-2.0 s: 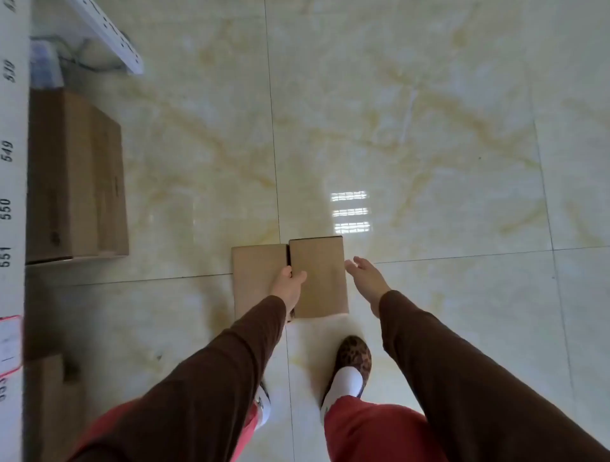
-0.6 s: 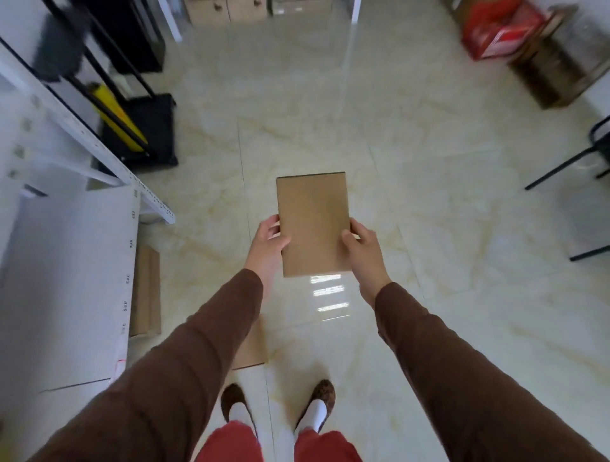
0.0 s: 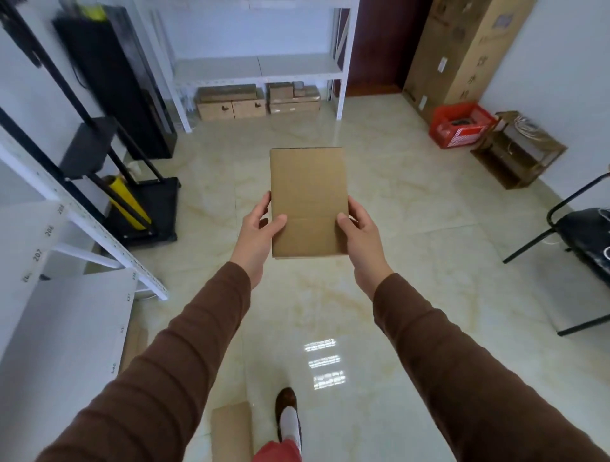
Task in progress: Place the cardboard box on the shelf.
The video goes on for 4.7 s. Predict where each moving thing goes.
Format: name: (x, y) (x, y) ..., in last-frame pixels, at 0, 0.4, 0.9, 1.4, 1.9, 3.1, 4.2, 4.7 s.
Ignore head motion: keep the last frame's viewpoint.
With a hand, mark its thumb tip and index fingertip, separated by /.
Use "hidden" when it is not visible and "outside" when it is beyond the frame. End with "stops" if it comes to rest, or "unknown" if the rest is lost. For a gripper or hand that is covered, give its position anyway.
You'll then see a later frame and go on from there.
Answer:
small brown cardboard box with shipping label: (309, 202) (308, 142) (317, 85) (266, 48) (252, 24) outside outside outside
left hand: (287, 214)/(272, 192) (290, 148)/(278, 131) (314, 88)/(296, 90) (259, 74)/(248, 31) (239, 46)/(240, 13) outside outside outside
right hand: (341, 215)/(343, 196) (337, 154)/(337, 140) (347, 89)/(341, 78) (305, 26)/(296, 48) (274, 11)/(272, 28) outside outside outside

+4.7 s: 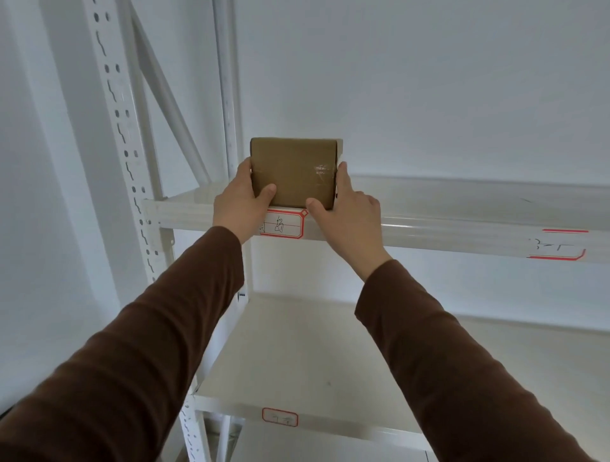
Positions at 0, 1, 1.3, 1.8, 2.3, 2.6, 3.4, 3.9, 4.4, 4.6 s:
left hand: (275, 182)/(257, 158) outside unknown
right hand: (312, 196)/(344, 160) outside unknown

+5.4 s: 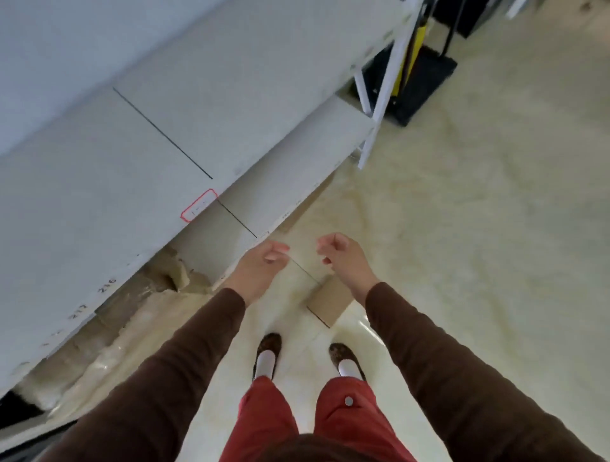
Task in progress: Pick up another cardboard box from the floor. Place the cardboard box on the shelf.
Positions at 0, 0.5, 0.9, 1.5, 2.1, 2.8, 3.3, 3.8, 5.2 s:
small brown cardboard box with shipping label: (330, 300) (330, 300) (330, 300) (331, 301) (368, 280) outside outside outside outside
left hand: (288, 260)/(292, 255) (308, 277)/(313, 274) (319, 289)/(321, 286) (323, 297)/(321, 290) (354, 278)/(354, 268) (605, 180)/outside outside outside outside
right hand: (322, 247)/(317, 248) (354, 286)/(353, 284) (354, 301)/(354, 303) (343, 305)/(343, 307) (382, 295)/(379, 287) outside outside outside outside

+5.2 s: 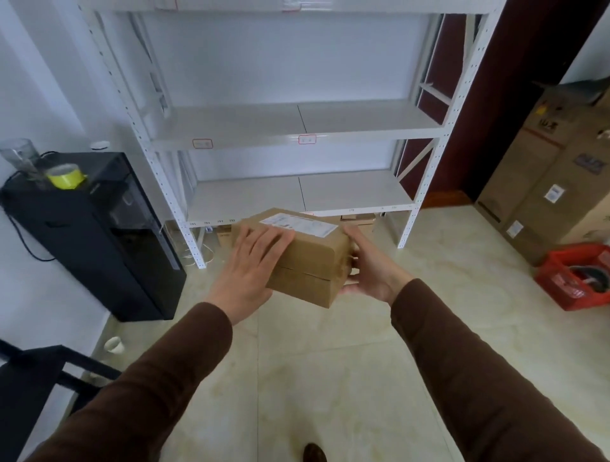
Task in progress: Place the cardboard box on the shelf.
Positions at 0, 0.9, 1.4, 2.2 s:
small brown cardboard box with shipping label: (294, 255) (216, 121) (225, 101) (208, 103)
left hand: (267, 287)/(287, 233) (208, 139)/(202, 132) (213, 113)/(208, 110) (196, 106)/(198, 107)
right hand: (343, 224)/(329, 242) (230, 140)/(246, 131) (239, 112)/(243, 115) (221, 107)/(224, 111)

